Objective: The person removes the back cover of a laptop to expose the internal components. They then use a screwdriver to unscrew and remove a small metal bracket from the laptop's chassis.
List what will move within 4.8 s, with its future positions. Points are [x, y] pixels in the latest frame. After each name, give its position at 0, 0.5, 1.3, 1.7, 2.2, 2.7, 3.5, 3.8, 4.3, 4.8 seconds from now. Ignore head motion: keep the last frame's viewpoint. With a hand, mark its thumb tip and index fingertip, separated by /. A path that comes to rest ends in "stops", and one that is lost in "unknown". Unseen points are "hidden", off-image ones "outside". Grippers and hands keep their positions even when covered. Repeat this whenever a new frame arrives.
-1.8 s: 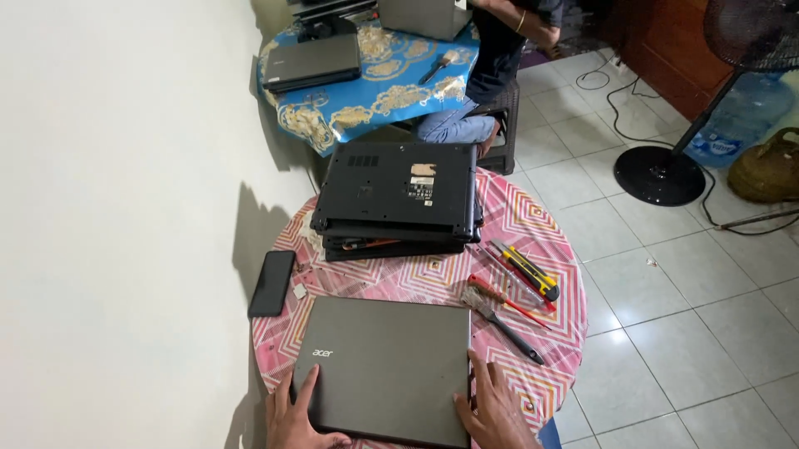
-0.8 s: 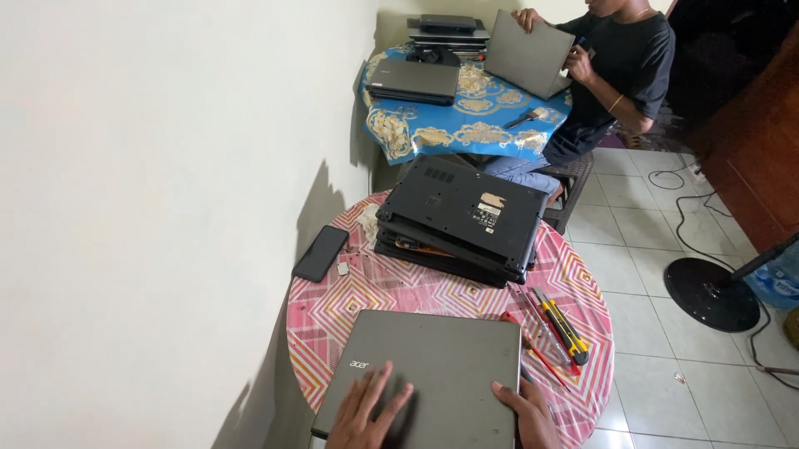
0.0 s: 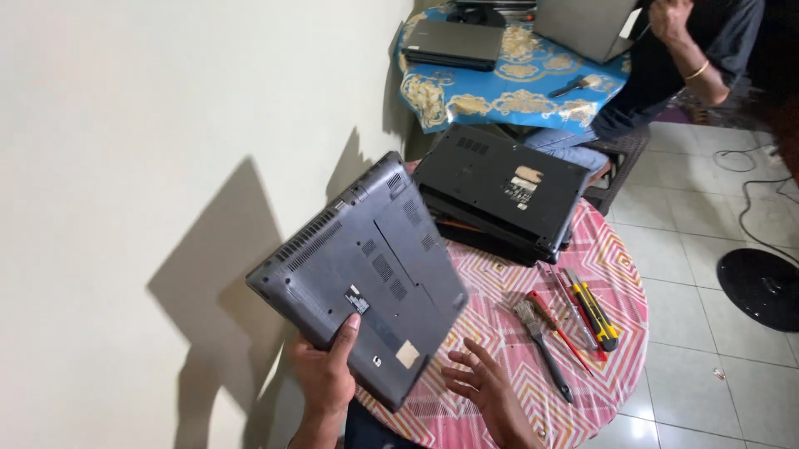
grey Acer laptop: [362, 281] [444, 338] [435, 343] [431, 350] [435, 342] [435, 337] [437, 335] [435, 337] stops
grey laptop back cover panel: [422, 246] [475, 299] [445, 307] [443, 310] [444, 303] [447, 303] [448, 302] [446, 304] [409, 250] [394, 243]
left hand: [352, 319]/[340, 306] [406, 364]/[385, 333] [409, 398]/[409, 415] [408, 396]/[410, 417] [404, 398]/[412, 419] [379, 366]/[384, 370] [407, 278]/[400, 273] [407, 272]/[401, 267] [346, 243]/[343, 242] [335, 253]/[331, 252]
right hand: [471, 348]/[466, 340] [540, 370]/[545, 357] [515, 340]/[521, 324] [515, 344]/[527, 331] [516, 357]/[519, 327] [515, 380]/[527, 351] [495, 329]/[517, 302] [507, 316]/[515, 302] [518, 325]/[524, 303] [516, 332]/[519, 310]

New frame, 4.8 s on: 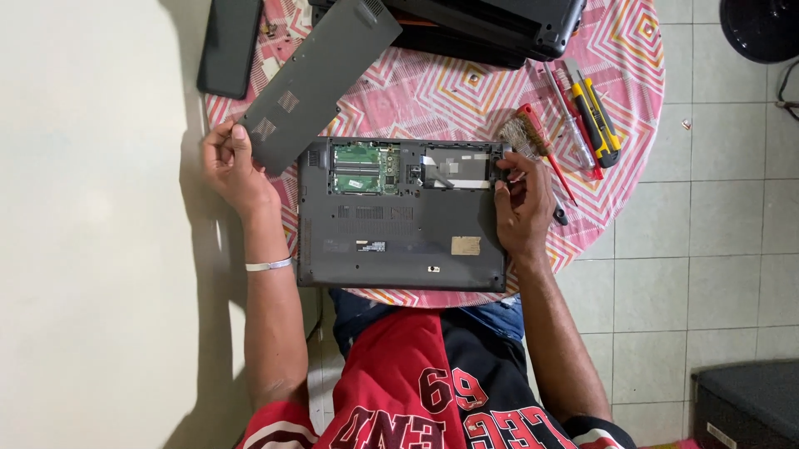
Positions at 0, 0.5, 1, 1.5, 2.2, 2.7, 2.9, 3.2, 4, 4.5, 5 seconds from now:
grey laptop back cover panel: [317, 82] [280, 119] [282, 111] stops
left hand: [232, 124]/[225, 123] [209, 175]/[203, 175] [231, 174]/[222, 166] [235, 167]/[232, 163] [274, 184]/[262, 188] [274, 180]/[269, 192] [282, 185]/[274, 193] [310, 206]/[294, 189] [332, 182]/[295, 178] [317, 243]/[294, 227] [350, 309]/[302, 230]
right hand: [503, 184]/[507, 156] [503, 186]/[507, 159] [502, 189]/[504, 161] [494, 182]/[483, 168] [498, 188]/[487, 165] [498, 187]/[486, 166] [503, 194]/[499, 173] [489, 242]/[508, 202] [497, 224]/[518, 193] [512, 239]/[516, 220] [498, 291]/[514, 228]

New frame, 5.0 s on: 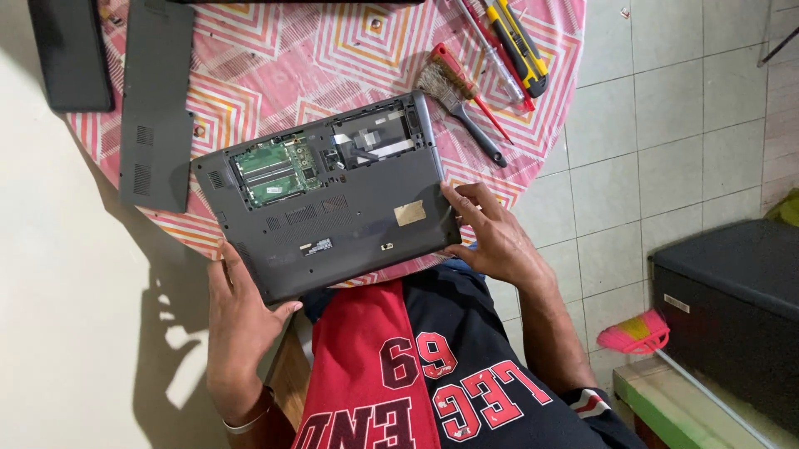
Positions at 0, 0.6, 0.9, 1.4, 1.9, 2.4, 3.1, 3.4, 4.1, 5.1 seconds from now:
left hand: [302, 303]/[223, 240] [303, 295]/[232, 251] [272, 265]/[237, 257] [267, 256]/[232, 249] [254, 248]/[226, 242] [241, 241]/[213, 237] [242, 242]/[210, 237] [241, 241]/[208, 235] [242, 240]/[218, 235] [272, 305]/[234, 282]
right hand: [445, 247]/[444, 184] [463, 228]/[459, 187] [459, 229]/[464, 201] [466, 227]/[467, 200] [456, 195]/[459, 185] [454, 206]/[454, 195] [445, 209]/[454, 190] [445, 209]/[454, 190] [441, 197]/[446, 191] [352, 278]/[342, 263]

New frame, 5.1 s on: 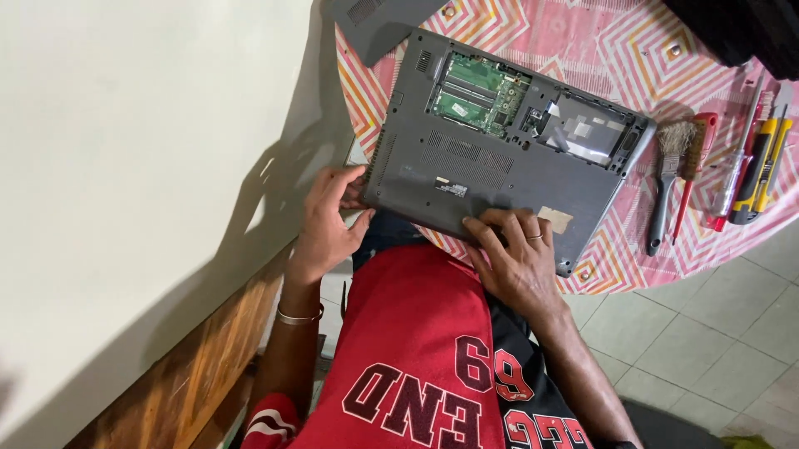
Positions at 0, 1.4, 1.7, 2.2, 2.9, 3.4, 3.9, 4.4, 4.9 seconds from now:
grey Acer laptop: [499, 152] [475, 146] [493, 153] [502, 167] [504, 168] [508, 170] [503, 178] [502, 185] [495, 178]
left hand: [373, 210]/[366, 166] [372, 202]/[358, 174] [387, 222]/[370, 199] [397, 119]/[391, 92] [405, 115]/[394, 80] [417, 109]/[405, 69] [420, 101]/[404, 72] [422, 95]/[406, 74] [413, 95]/[395, 74]
right hand: [464, 245]/[469, 226] [471, 166]/[480, 139] [455, 153]/[463, 138] [456, 153]/[471, 156] [465, 150]/[471, 154] [618, 189]/[619, 180] [686, 214]/[706, 203] [683, 202]/[696, 199] [675, 201]/[694, 195]

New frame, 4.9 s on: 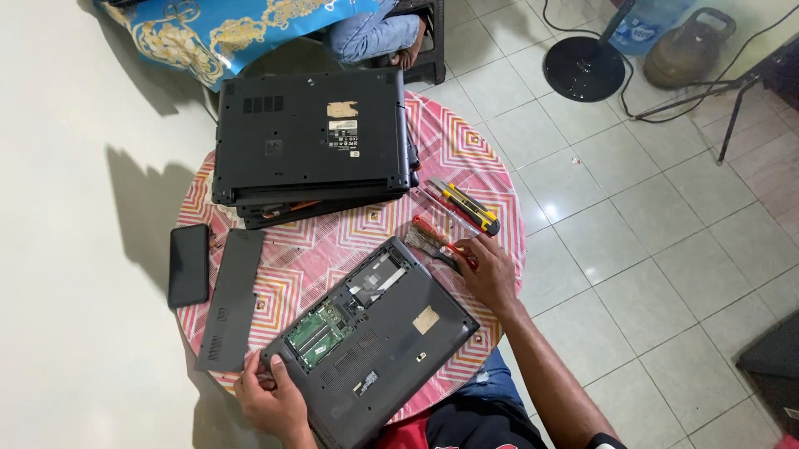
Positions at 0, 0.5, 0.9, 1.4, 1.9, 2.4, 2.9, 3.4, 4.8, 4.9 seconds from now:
grey Acer laptop: [371, 340] [368, 344] [371, 346] [360, 347] [353, 345] [348, 343] [340, 343] [352, 336] [322, 338] [322, 338]
red screwdriver: [439, 241] [439, 242] [440, 239] [469, 218] [443, 250] [272, 317] [300, 302] [340, 304] [285, 403] [288, 404]
left hand: [273, 356]/[257, 356] [269, 358]/[254, 358] [266, 360]/[258, 357] [254, 371]/[253, 358] [257, 374]/[251, 358] [260, 374]/[248, 358] [267, 383]/[245, 363] outside/[308, 424] [230, 439]/[240, 417] [236, 440]/[241, 419]
right hand: [455, 254]/[459, 242] [455, 259]/[460, 247] [463, 254]/[464, 246] [484, 241]/[483, 236] [421, 272]/[423, 261] [269, 341]/[263, 339] [290, 336]/[285, 325] [332, 334]/[332, 324] [307, 395]/[307, 399] [307, 394]/[298, 397]

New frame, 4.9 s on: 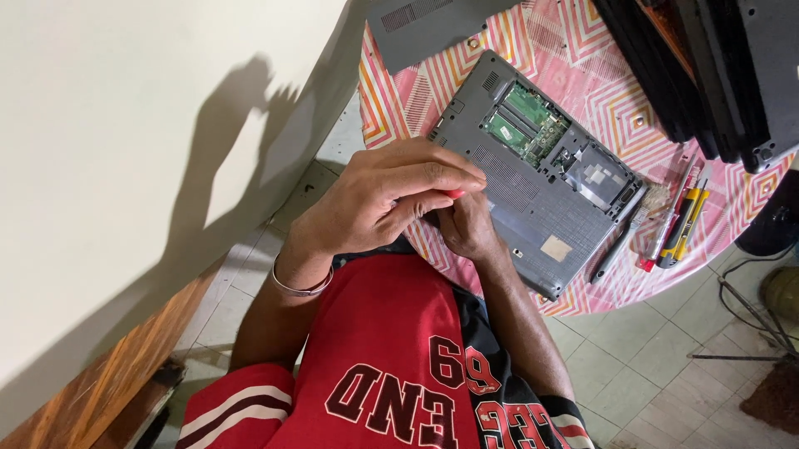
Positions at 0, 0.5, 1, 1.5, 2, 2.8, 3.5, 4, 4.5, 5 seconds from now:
red screwdriver: [456, 193] [452, 210] [447, 210] [427, 202] [429, 200] [421, 192] [430, 187] [427, 187] [415, 195] [364, 201]
left hand: [452, 196]/[478, 185] [466, 220]/[466, 205] [454, 207]/[446, 201] [430, 224]/[448, 154] [444, 188]/[438, 185] [427, 211]/[423, 187] [449, 211]/[412, 185] [441, 206]/[419, 180] [435, 207]/[412, 178] [388, 175]/[348, 191]
right hand: [440, 189]/[423, 176] [442, 212]/[439, 180] [433, 219]/[448, 198] [447, 194]/[438, 199] [421, 235]/[430, 191] [432, 205]/[412, 202] [413, 210]/[429, 174] [407, 204]/[421, 173] [424, 216]/[411, 198] [468, 188]/[466, 165]

